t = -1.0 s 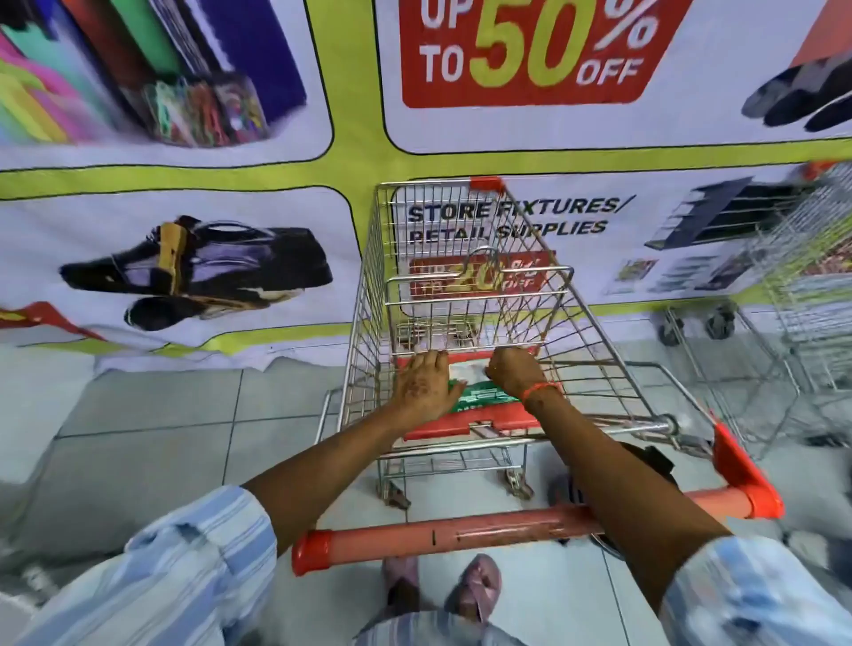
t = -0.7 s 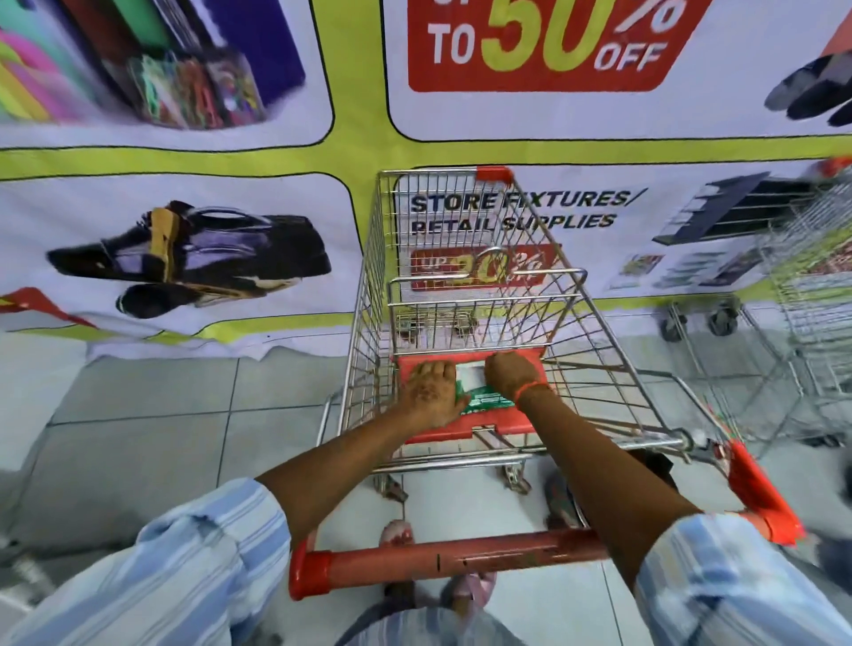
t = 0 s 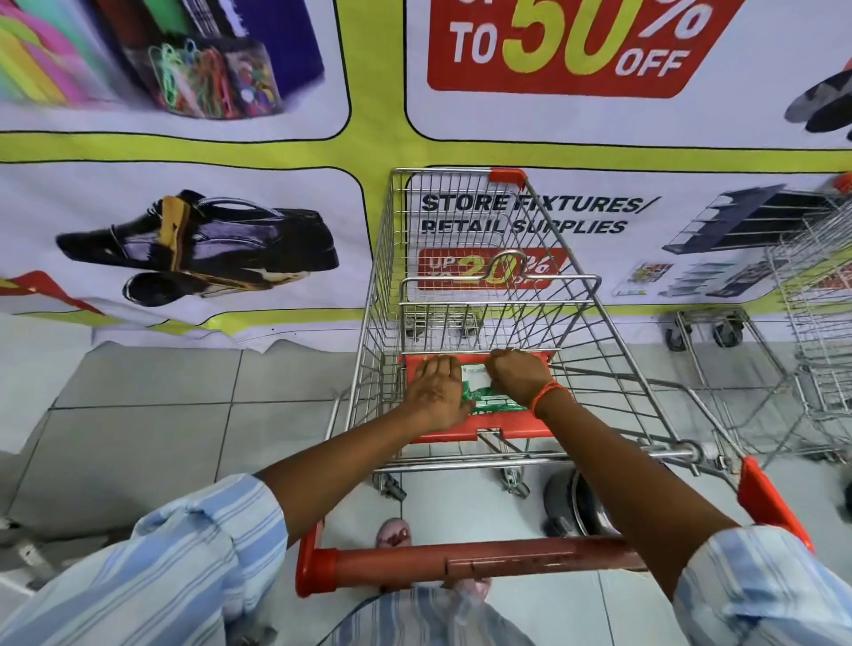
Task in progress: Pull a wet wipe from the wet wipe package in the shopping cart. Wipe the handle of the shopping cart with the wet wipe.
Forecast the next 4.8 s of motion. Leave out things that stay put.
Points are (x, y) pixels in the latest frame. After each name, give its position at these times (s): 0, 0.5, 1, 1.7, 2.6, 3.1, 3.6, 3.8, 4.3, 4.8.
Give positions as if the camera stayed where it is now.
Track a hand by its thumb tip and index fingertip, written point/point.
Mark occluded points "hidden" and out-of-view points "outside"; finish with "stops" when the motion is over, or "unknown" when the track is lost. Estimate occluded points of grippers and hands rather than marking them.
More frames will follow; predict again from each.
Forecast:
white wet wipe: hidden (539, 380) (551, 531) (508, 537) (578, 551) (530, 532) (408, 543) (542, 535) (411, 550) (445, 537)
left hand: (475, 398)/(454, 352) (479, 402)/(460, 342) (453, 627)/(428, 484) (425, 596)/(407, 490) (428, 592)/(405, 490) (423, 583)/(399, 490) (417, 585)/(390, 489) (421, 592)/(388, 491) (411, 603)/(365, 499) (429, 592)/(367, 497)
right hand: (493, 380)/(494, 366) (550, 378)/(569, 378) (572, 570)/(572, 552) (528, 577)/(519, 554) (597, 584)/(584, 554) (567, 578)/(538, 540) (428, 573)/(410, 545) (570, 572)/(552, 539) (443, 576)/(419, 552) (475, 575)/(449, 549)

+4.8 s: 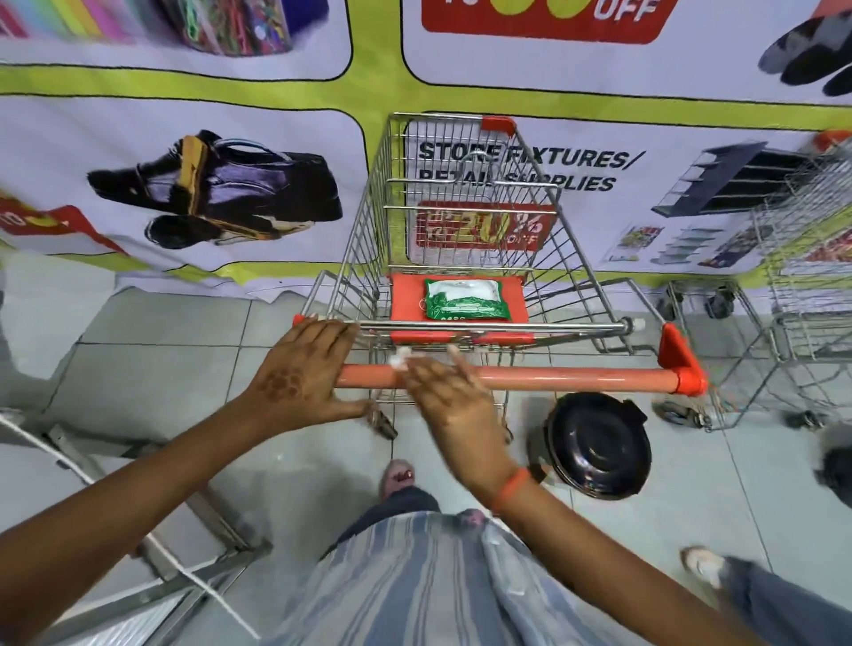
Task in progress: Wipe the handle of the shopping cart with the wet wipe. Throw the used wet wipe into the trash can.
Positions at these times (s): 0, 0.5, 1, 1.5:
white wet wipe: (401, 358) (554, 359) (673, 375) (734, 423)
left hand: (383, 392)/(342, 340) (380, 393)/(350, 340) (558, 349)/(543, 286) (697, 368)/(668, 292)
right hand: (423, 390)/(403, 366) (580, 392)/(556, 359) (705, 363)/(713, 349) (752, 432)/(765, 429)

